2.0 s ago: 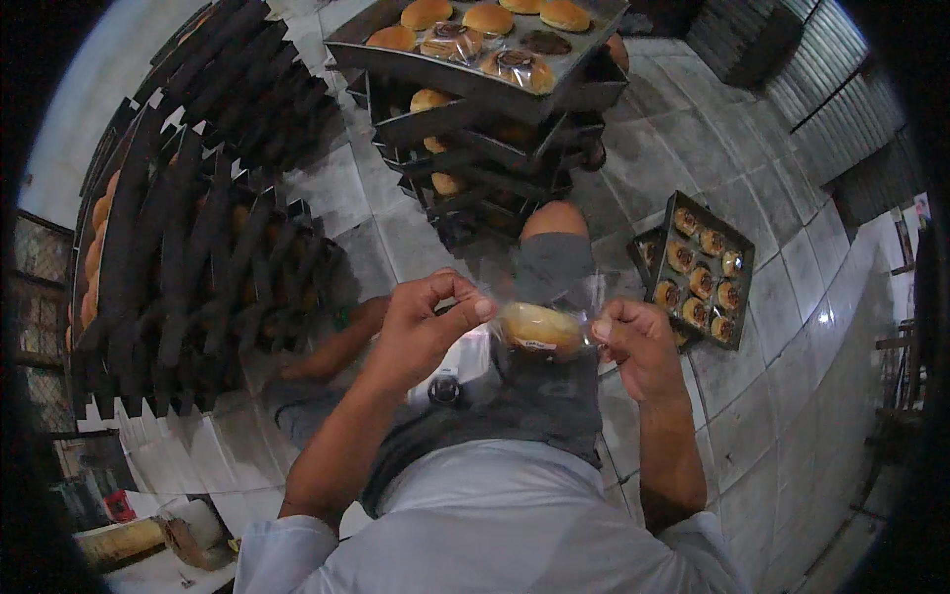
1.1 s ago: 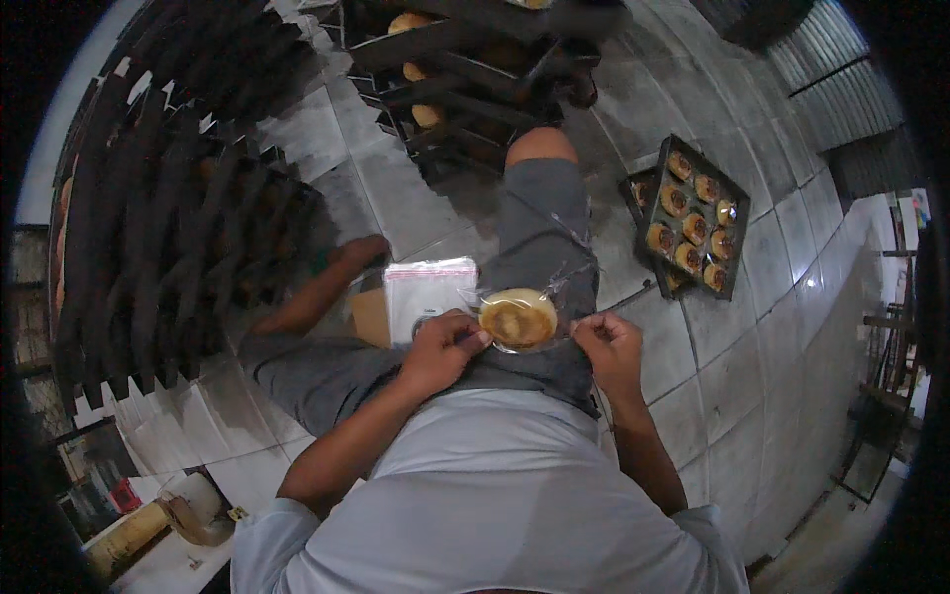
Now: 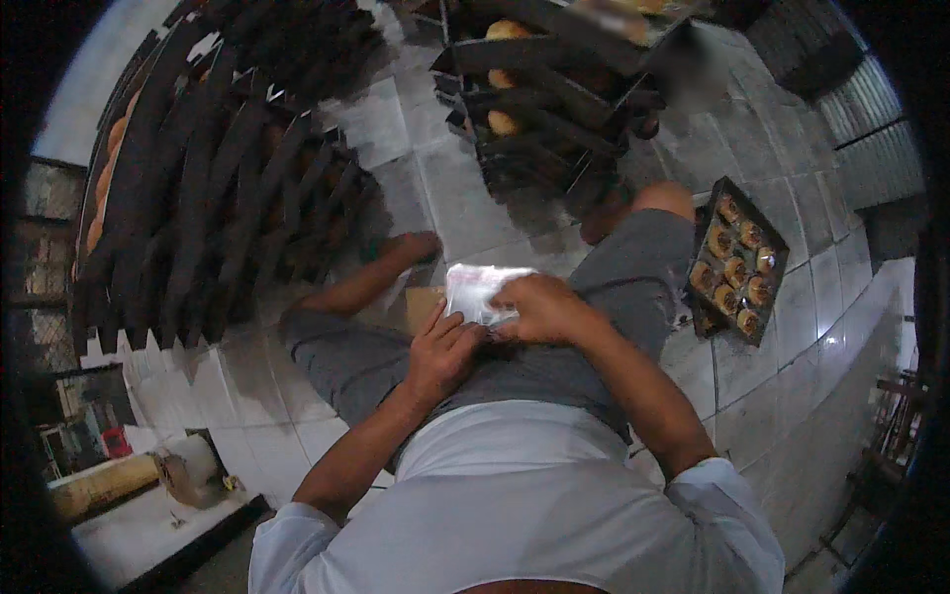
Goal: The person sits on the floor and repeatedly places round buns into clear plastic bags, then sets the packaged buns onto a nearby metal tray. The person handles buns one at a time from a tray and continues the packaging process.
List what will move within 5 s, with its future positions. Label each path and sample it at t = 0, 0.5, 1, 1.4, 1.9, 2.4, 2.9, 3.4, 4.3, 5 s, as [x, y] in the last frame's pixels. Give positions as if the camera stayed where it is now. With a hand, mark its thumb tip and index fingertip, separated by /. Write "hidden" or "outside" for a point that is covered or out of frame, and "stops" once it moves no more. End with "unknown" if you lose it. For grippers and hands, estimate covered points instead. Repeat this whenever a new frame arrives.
round bun in clear bag: [609, 61] outside stops
round golden bun: outside outside outside [458, 37] [471, 219] [401, 276] [440, 264] [480, 258] [614, 318] [610, 281]
clear printed plastic bag: [478, 297] [374, 188] [432, 262] [394, 222] [388, 202] [380, 247] [438, 242] [482, 263] [614, 318] [609, 266]
left hand: [476, 346]/[479, 329] [393, 217]/[399, 216] [410, 242]/[412, 252] [384, 231]/[387, 245] [384, 240]/[405, 229] [352, 281]/[400, 245] [431, 299]/[448, 287] [420, 230]/[498, 219] [515, 280]/[593, 279] [565, 225]/[560, 232]
right hand: [497, 324]/[494, 294] [478, 180]/[484, 183] outside [480, 9]/[474, 18] [479, 235]/[477, 219] [419, 334]/[402, 283] [451, 259]/[455, 243] [471, 322]/[472, 301] [626, 350]/[639, 300] [675, 263]/[679, 280]

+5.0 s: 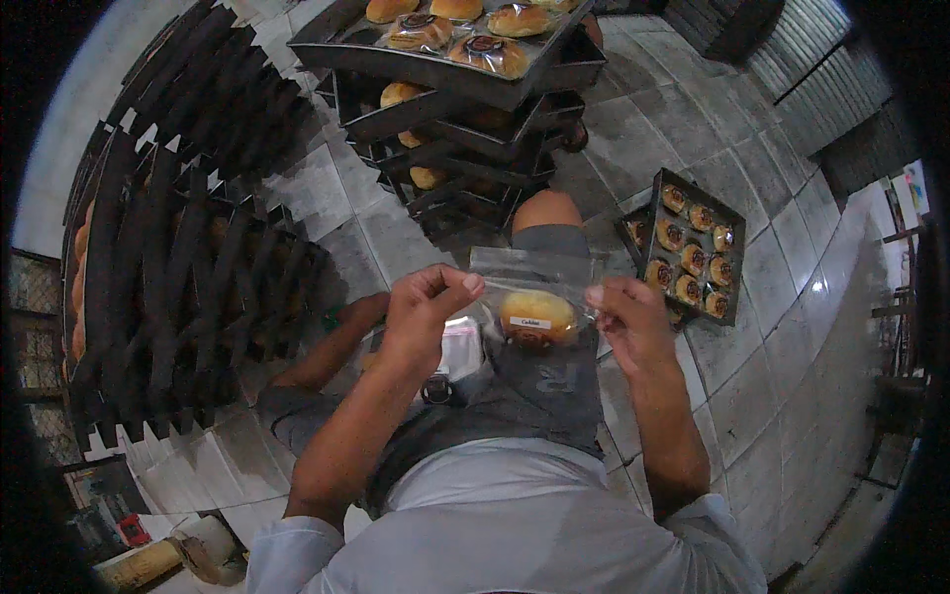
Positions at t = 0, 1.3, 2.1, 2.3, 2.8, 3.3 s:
round golden bun: [537, 319] outside [365, 24] stops
clear printed plastic bag: [534, 304] outside [365, 24] stops
round golden bun: [456, 7] [456, 7] [456, 7] [456, 7] [484, 9] [422, 23]
clear printed plastic bag: hidden hidden [367, 297] [356, 285] [375, 320] [312, 307]
left hand: [474, 281]/[472, 288] [436, 364]/[438, 345] [408, 312]/[420, 302] [359, 298]/[373, 300] [367, 321]/[367, 324] [310, 311]/[330, 313]
right hand: [595, 290]/[603, 305] outside [417, 281]/[428, 267] [415, 321]/[429, 325] outside [421, 6]/[418, 11]

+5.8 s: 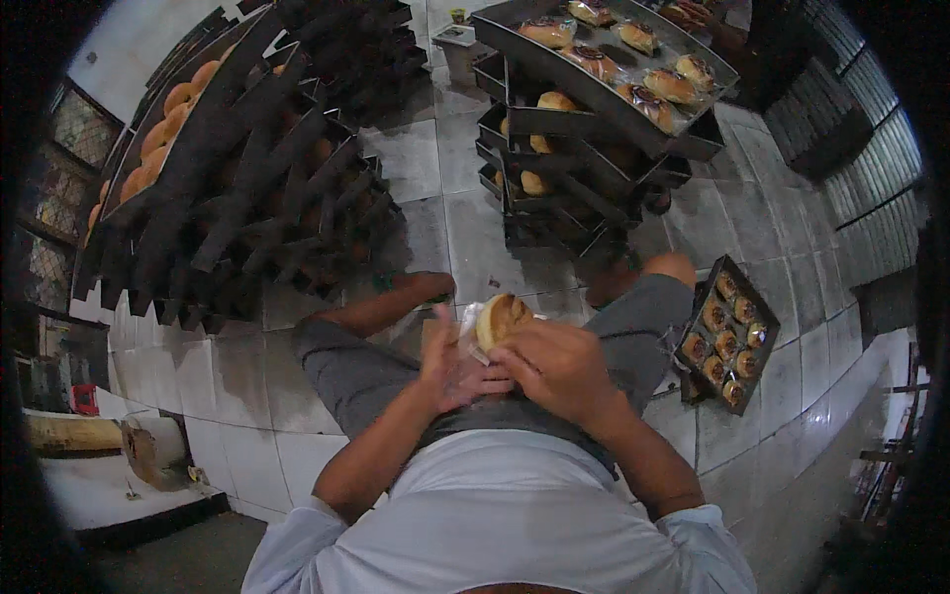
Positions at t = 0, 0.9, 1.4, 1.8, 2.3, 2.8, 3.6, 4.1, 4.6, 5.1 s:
round bun in clear bag: [671, 86] [671, 86] [671, 86] [671, 86] [671, 86] [671, 86] [671, 86] [720, 178] [739, 293] [726, 326]
round golden bun: [546, 31] [546, 31] [546, 31] [546, 31] [546, 31] [546, 31] [546, 31] [616, 47] [656, 192] [678, 260]
clear printed plastic bag: [546, 31] [546, 31] [546, 31] [546, 31] [546, 31] [546, 31] [546, 31] [616, 44] [658, 191] [680, 259]
round golden bun: [502, 322] [524, 280] [596, 362] [599, 364] [604, 359] [610, 358] [610, 27] [671, 89] [723, 220] [716, 283]
clear printed plastic bag: [493, 328] [517, 292] [596, 349] [597, 357] [602, 360] [609, 356] [610, 24] [672, 87] [725, 218] [717, 281]
square metal baking tray: [606, 56] [606, 56] [606, 56] [606, 56] [606, 56] [606, 56] [606, 44] [671, 116] [722, 218] [713, 285]
left hand: [443, 305]/[508, 323] [482, 251]/[549, 255] [572, 314]/[568, 318] [565, 322]/[559, 330] [543, 378]/[541, 381] [562, 361]/[555, 362] [508, 298]/[507, 281] [629, 100]/[599, 59] [443, 152]/[457, 115] [275, 222]/[273, 212]
right hand: [507, 353]/[516, 340] [603, 414]/[620, 357] [645, 339]/[640, 340] [635, 326]/[632, 337] [625, 394]/[626, 401] [608, 373]/[618, 350] [692, 103]/[688, 143] [704, 258]/[693, 250] [713, 349]/[707, 344] [713, 350]/[706, 346]

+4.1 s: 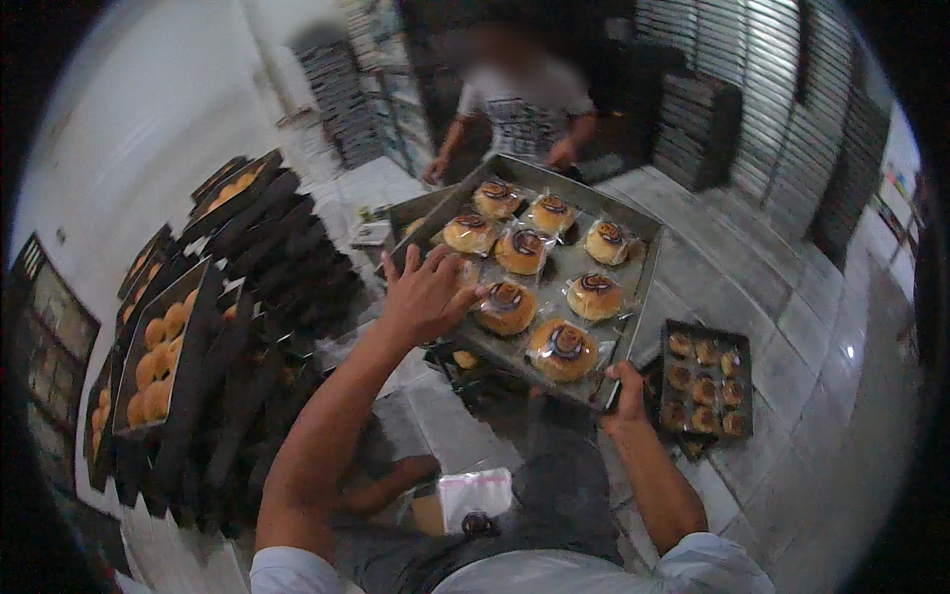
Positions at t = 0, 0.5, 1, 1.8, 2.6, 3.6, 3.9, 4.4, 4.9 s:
round bun in clear bag: [594, 296] [675, 356] [690, 380] [690, 403] stops
round golden bun: [469, 233] [566, 326] [621, 361] [653, 374] stops
clear printed plastic bag: [469, 230] [567, 324] [622, 359] [653, 374] stops
round golden bun: [521, 249] [628, 310] [661, 354] [671, 376] stops
clear printed plastic bag: [521, 247] [629, 308] [662, 352] [671, 376] stops
square metal baking tray: [528, 275] [627, 310] [660, 360] [696, 371] stops
square metal baking tray: [416, 220] [416, 220] [416, 220] [416, 220] [462, 254] [485, 249] stops
round golden bun: hidden [411, 250] [411, 250] [411, 250] [411, 250] [497, 260] [583, 296] [513, 508] [500, 513]
clear printed plastic bag: hidden hidden hidden hidden [389, 486] [463, 280] [418, 248] [396, 439] [390, 457]
left hand: [482, 291]/[453, 263] [373, 381]/[372, 349] [265, 453]/[261, 445] [444, 517]/[444, 505] [390, 490]/[393, 491] [454, 277]/[452, 282] [420, 260]/[425, 265] [407, 449]/[412, 451] [379, 452]/[392, 468]
right hand: [610, 367]/[601, 365] [673, 419]/[668, 418] [690, 410]/[682, 411] [471, 455]/[472, 426] [461, 314]/[464, 316] [484, 253]/[479, 248] [600, 283]/[583, 285] [528, 508]/[508, 497] [511, 510]/[502, 501]

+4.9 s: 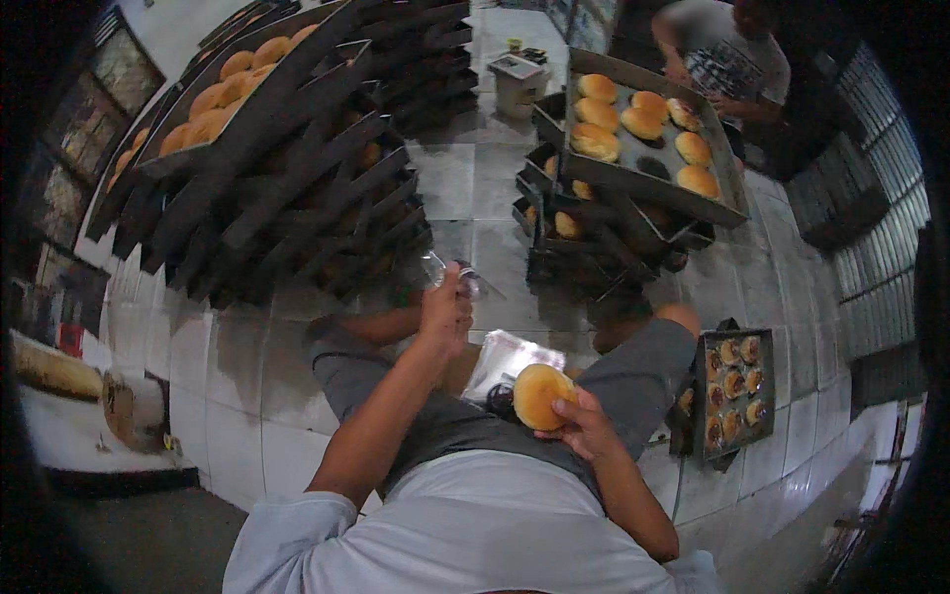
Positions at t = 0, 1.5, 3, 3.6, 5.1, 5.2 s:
round golden bun: [543, 396] [502, 329] [542, 319] [621, 393] [678, 168] [664, 165]
clear printed plastic bag: [460, 278] [503, 312] [540, 326] [623, 385] [678, 168] [663, 160]
left hand: [452, 267]/[455, 291] [467, 306]/[505, 313] [499, 286]/[558, 295] [615, 349]/[610, 352] [497, 382]/[512, 366] [499, 390]/[509, 374]
right hand: [557, 400]/[545, 385] [512, 352]/[523, 323] [577, 455]/[587, 429] [660, 367]/[656, 365] [686, 166]/[691, 140] [657, 171]/[666, 153]

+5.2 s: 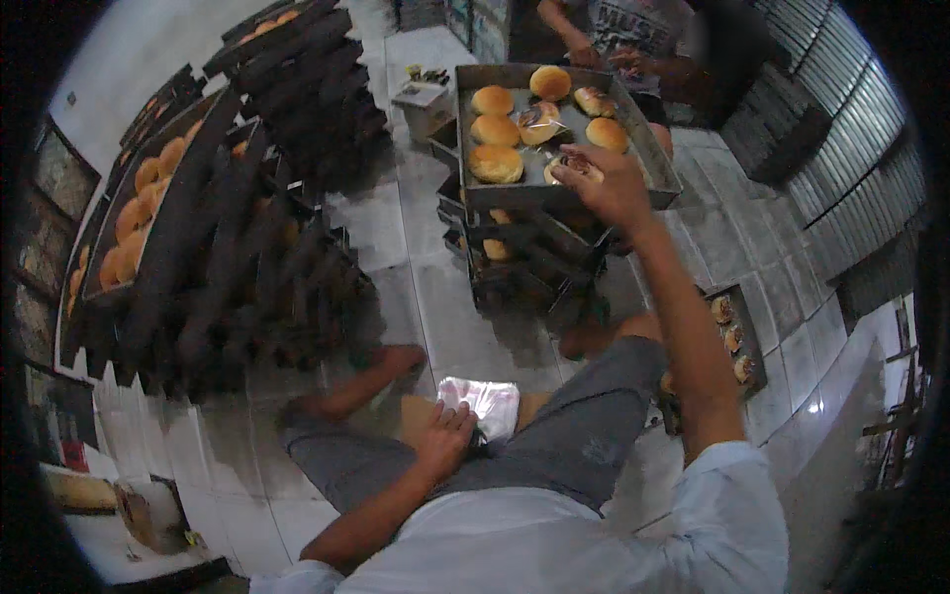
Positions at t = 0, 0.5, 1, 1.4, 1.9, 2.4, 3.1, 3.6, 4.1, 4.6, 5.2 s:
round golden bun: [496, 163] [496, 163] [496, 163] [505, 161] [468, 365] [412, 399] [448, 388] [479, 368] [495, 370] [473, 398] [496, 411]
clear printed plastic bag: hidden [469, 355] [377, 348] [367, 364] [425, 341] [416, 353] [449, 366] [486, 365] [489, 381] [479, 405] [497, 414]
left hand: [466, 432]/[472, 415] [512, 425]/[510, 422] [379, 369]/[384, 369] [364, 354]/[381, 363] [407, 344]/[438, 351] [369, 392]/[398, 356] [427, 398]/[433, 387] [445, 399]/[439, 395] [457, 391]/[470, 407] [428, 355]/[493, 353] [444, 352]/[485, 353]
right hand: [562, 181]/[569, 157] [506, 345]/[502, 352] [491, 131]/[503, 135] [528, 139]/[514, 138] [455, 373]/[495, 321] [419, 424]/[421, 376] [461, 378]/[467, 374] [486, 385]/[489, 379] [508, 377]/[515, 372] [483, 458]/[488, 439] [558, 527]/[567, 504]

